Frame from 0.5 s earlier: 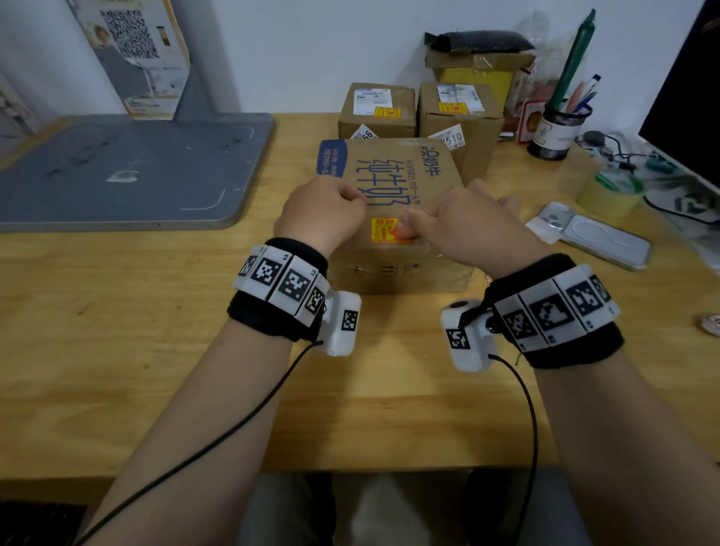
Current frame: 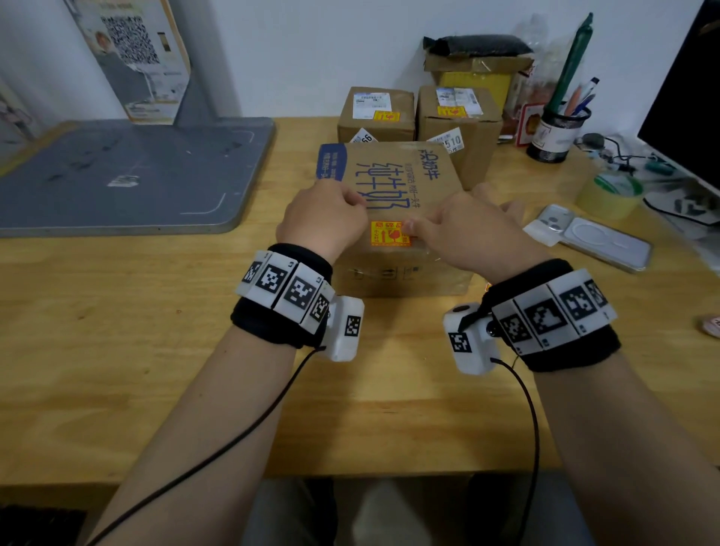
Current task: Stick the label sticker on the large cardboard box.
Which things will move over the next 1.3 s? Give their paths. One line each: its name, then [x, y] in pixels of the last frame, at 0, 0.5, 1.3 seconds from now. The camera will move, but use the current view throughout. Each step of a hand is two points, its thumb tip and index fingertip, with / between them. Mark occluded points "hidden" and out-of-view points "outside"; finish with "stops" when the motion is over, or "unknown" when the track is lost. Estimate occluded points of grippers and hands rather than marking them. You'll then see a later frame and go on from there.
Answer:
left hand: [359, 200]/[370, 199] [359, 205]/[370, 202] [352, 218]/[369, 205]
right hand: [407, 217]/[425, 249] [408, 219]/[425, 244] [375, 230]/[392, 261]

